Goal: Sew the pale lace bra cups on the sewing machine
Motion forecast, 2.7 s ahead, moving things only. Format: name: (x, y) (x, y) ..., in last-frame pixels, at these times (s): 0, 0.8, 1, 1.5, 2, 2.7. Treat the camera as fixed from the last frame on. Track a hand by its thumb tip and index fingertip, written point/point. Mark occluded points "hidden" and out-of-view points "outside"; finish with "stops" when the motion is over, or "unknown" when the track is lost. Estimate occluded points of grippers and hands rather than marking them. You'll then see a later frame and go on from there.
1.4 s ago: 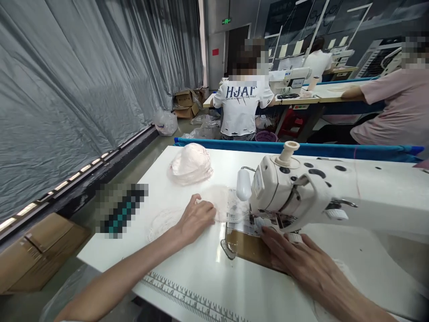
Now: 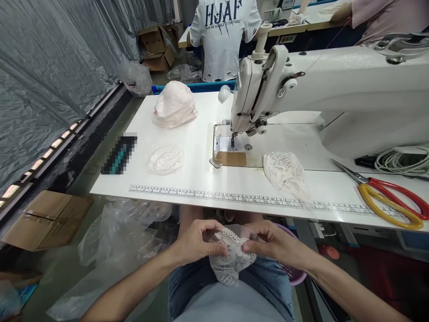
pale lace bra cup: (231, 254) (227, 240) (228, 237) (227, 237) stops
left hand: (233, 250)/(229, 241) (234, 244)/(228, 243) (235, 244)/(230, 242) (227, 242)/(222, 241) (224, 237)/(221, 239) (225, 234)/(218, 230)
right hand: (241, 248)/(243, 255) (232, 237)/(233, 235) (233, 235)/(230, 231) (232, 243)/(235, 247) (232, 241)/(234, 245) (238, 248)/(243, 240)

